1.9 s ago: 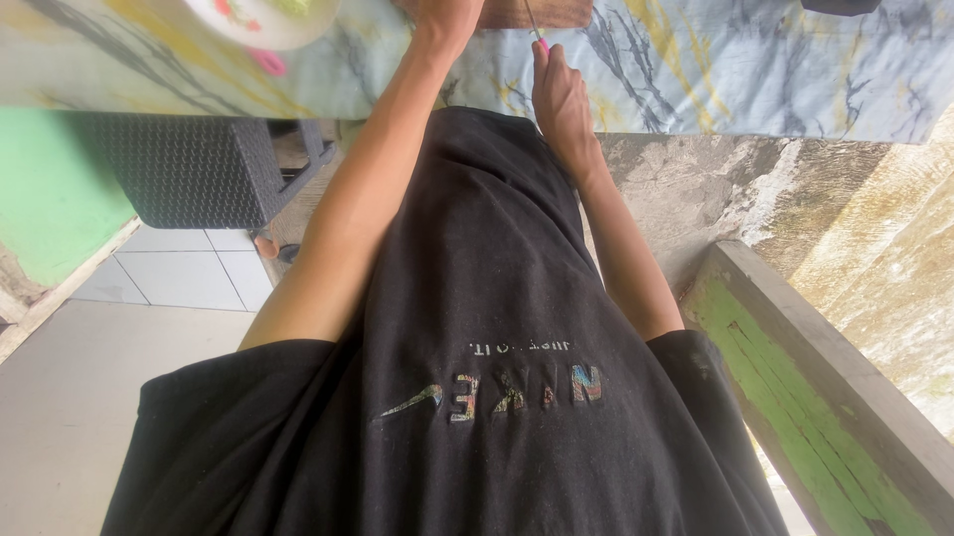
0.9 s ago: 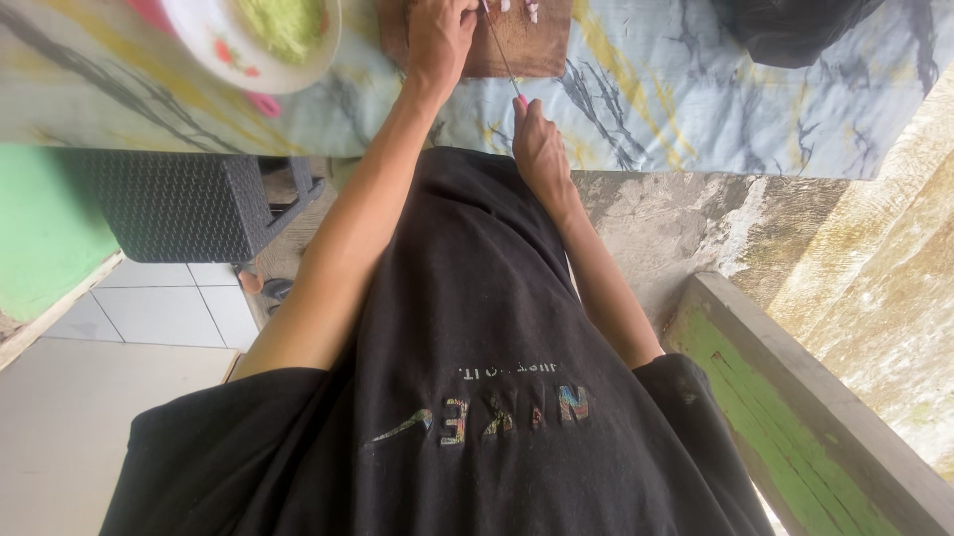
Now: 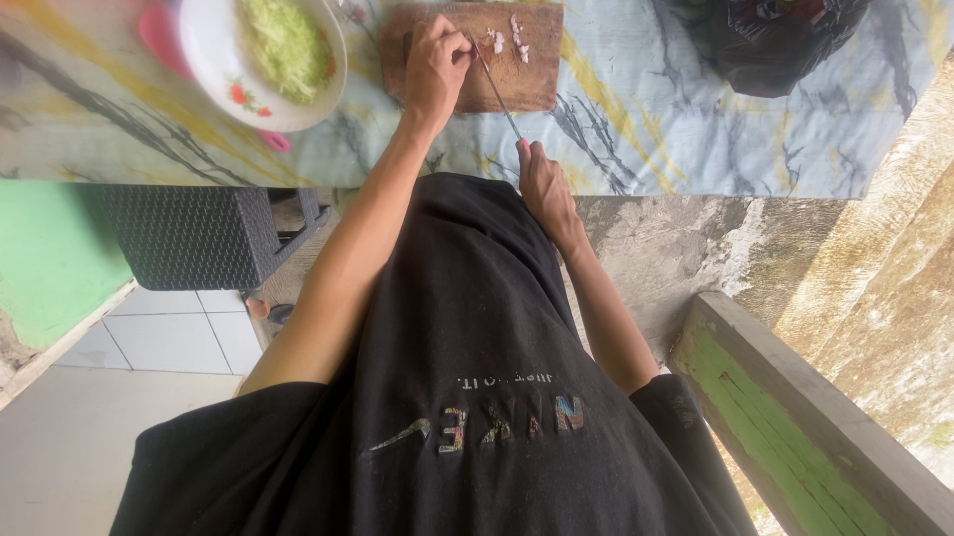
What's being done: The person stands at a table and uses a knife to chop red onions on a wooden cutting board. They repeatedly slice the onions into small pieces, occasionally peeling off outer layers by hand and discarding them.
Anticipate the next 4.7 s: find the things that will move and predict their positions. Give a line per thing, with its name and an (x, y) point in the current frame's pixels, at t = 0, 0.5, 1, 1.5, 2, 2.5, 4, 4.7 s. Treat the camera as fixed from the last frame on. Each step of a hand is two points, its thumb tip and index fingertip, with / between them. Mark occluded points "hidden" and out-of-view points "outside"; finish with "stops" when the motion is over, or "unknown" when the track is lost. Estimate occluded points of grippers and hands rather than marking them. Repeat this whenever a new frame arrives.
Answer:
pink-handled kitchen knife: (507, 116) (507, 115) (510, 112) (506, 112) (518, 108) (515, 109) (514, 123) (553, 119)
right hand: (522, 151)/(526, 166) (515, 148)/(529, 161) (532, 152)/(529, 132) (528, 156)/(524, 137) (539, 159)/(535, 129) (536, 158)/(532, 128) (534, 156)/(534, 141) (552, 153)/(567, 157)

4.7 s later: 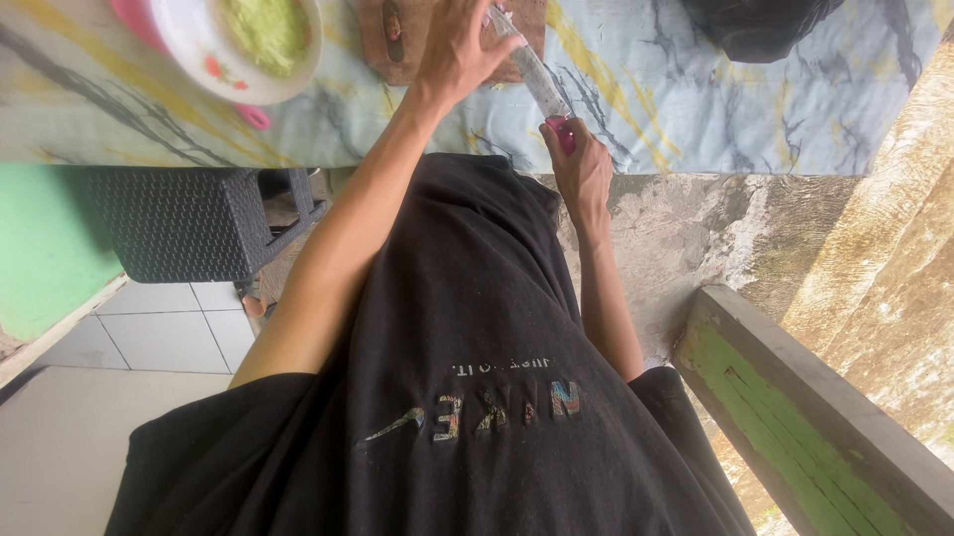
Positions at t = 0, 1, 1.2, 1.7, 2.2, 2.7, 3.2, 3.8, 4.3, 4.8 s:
pink-handled kitchen knife: (544, 94) (505, 118) (517, 108) (547, 78) (493, 75) (508, 76) (565, 80) (575, 82) (572, 109) (557, 74)
right hand: (544, 129)/(560, 133) (521, 136)/(527, 150) (538, 134)/(536, 146) (560, 84)/(573, 110) (513, 89)/(520, 111) (524, 90)/(520, 124) (575, 97)/(577, 110) (576, 114)/(576, 126) (585, 136)/(574, 169) (563, 105)/(546, 121)

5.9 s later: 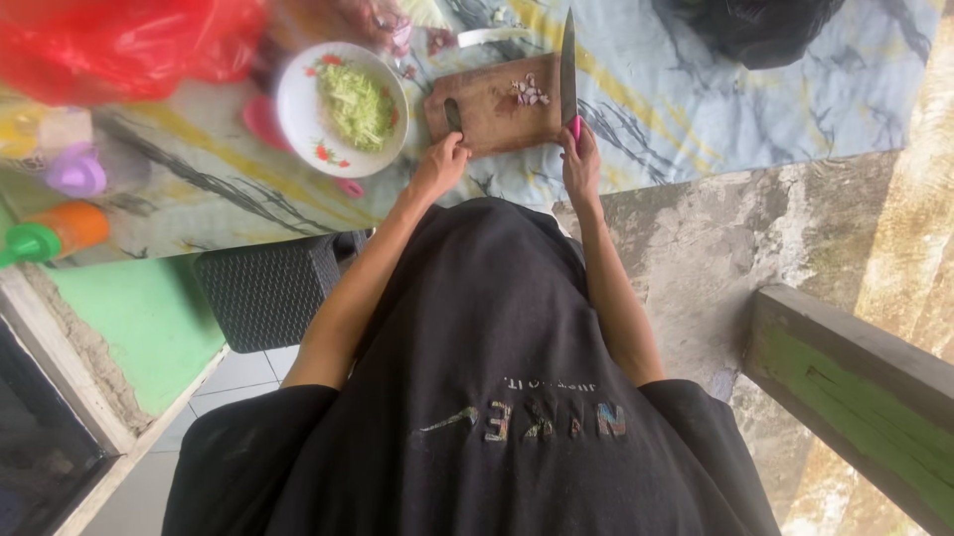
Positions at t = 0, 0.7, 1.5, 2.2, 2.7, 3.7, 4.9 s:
pink-handled kitchen knife: (569, 98) (566, 104) (567, 105) (564, 107) (567, 109) (592, 119) (592, 119)
small red onion: hidden hidden hidden hidden hidden (517, 129) (419, 135)
left hand: (464, 145)/(463, 136) (458, 143)/(455, 133) (456, 144)/(460, 129) (457, 145)/(454, 130) (453, 142)/(454, 131) (511, 128)/(518, 115) (417, 139)/(413, 128)
right hand: (571, 131)/(577, 118) (567, 132)/(562, 125) (566, 130)/(559, 123) (566, 135)/(560, 129) (569, 131)/(559, 134) (516, 142)/(524, 112) (462, 120)/(464, 109)

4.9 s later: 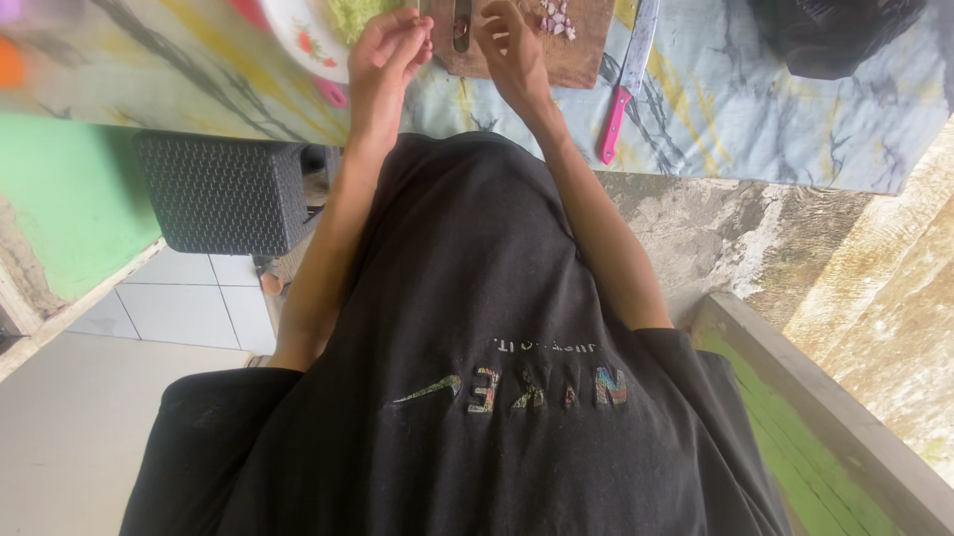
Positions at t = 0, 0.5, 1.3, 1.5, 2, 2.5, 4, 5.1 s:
pink-handled kitchen knife: (634, 65) (634, 65) (629, 66) (630, 72) (650, 99) (554, 77) (544, 85) (519, 124)
small red onion: (425, 30) (514, 54) (506, 43) (512, 35) (517, 26) (521, 18) (523, 25) (481, 79)
left hand: (421, 34)/(419, 19) (507, 66)/(509, 38) (502, 36)/(495, 38) (515, 16)/(511, 31) (516, 53)/outside (515, 28)/(518, 7) (519, 33)/(520, 19) (487, 85)/(484, 80)
right hand: (480, 29)/(485, 15) (523, 73)/(524, 46) (600, 108)/(625, 102) (605, 113)/(618, 112) (628, 125)/(622, 138) (557, 113)/(562, 108) (544, 116)/(552, 117) (532, 147)/(529, 126)

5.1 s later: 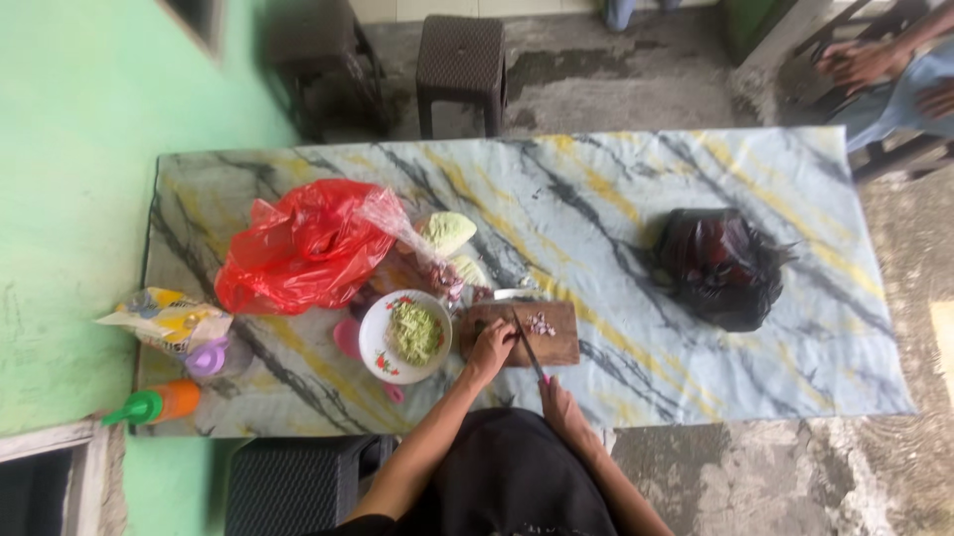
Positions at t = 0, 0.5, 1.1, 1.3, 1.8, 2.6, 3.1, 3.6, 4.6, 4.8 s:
pink-handled kitchen knife: (537, 366) (497, 373) (538, 359) (544, 357) (548, 361) (549, 361) (553, 362) (548, 353) stops
small red onion: (511, 333) (486, 336) (522, 318) (530, 320) (532, 322) (535, 323) (538, 323) (535, 318) stops
left hand: (515, 338)/(513, 334) (492, 343)/(493, 335) (522, 327)/(523, 321) (529, 329)/(530, 322) (528, 327)/(533, 312) (533, 327)/(536, 319) (537, 325)/(537, 317) (533, 324)/(533, 316) stops
right hand: (546, 384)/(544, 369) (529, 373)/(526, 356) (553, 387)/(549, 372) (550, 386)/(553, 377) (550, 393)/(554, 387) (545, 385)/(553, 388) (555, 386)/(561, 390) (550, 379)/(557, 383) (553, 382)/(560, 387) (550, 384)/(552, 376)

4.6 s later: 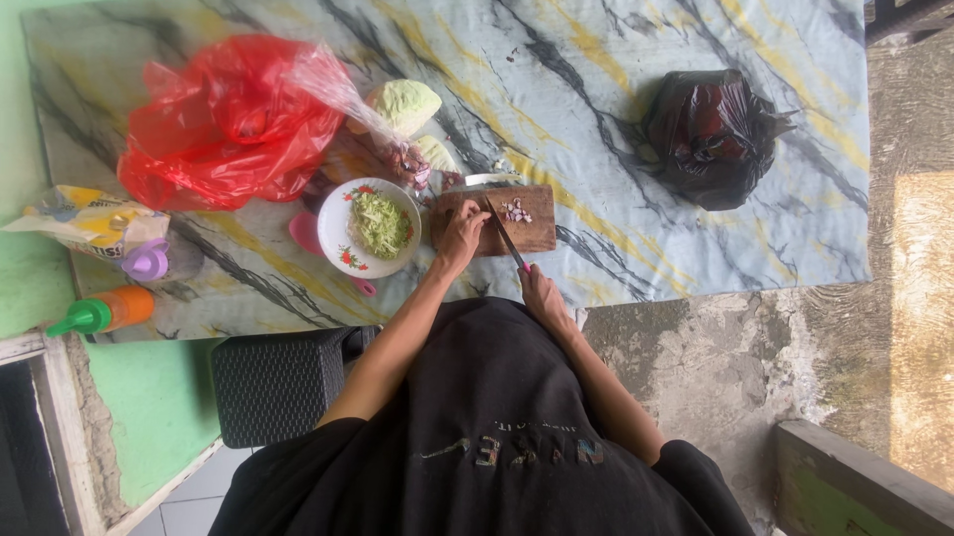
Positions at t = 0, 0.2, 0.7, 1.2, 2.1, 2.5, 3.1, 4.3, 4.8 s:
pink-handled kitchen knife: (513, 250) (510, 246) (506, 246) (505, 246) (504, 236) (505, 244) (501, 241) (564, 219) (556, 220)
small red onion: (487, 214) (486, 215) (483, 219) (485, 219) (480, 216) (483, 216) (486, 222) (491, 225) (493, 237)
left hand: (481, 223)/(488, 215) (480, 225)/(485, 215) (484, 223)/(483, 215) (486, 222)/(484, 217) (485, 219)/(481, 215) (484, 219)/(482, 216) (485, 221)/(483, 216) (495, 231)/(491, 226) (498, 246)/(498, 237)
right hand: (521, 273)/(529, 276) (518, 276)/(518, 268) (522, 273)/(518, 260) (511, 269)/(520, 269) (510, 263)/(513, 257) (512, 271)/(521, 271) (504, 261)/(512, 261) (555, 253)/(564, 246) (521, 247)/(533, 228)

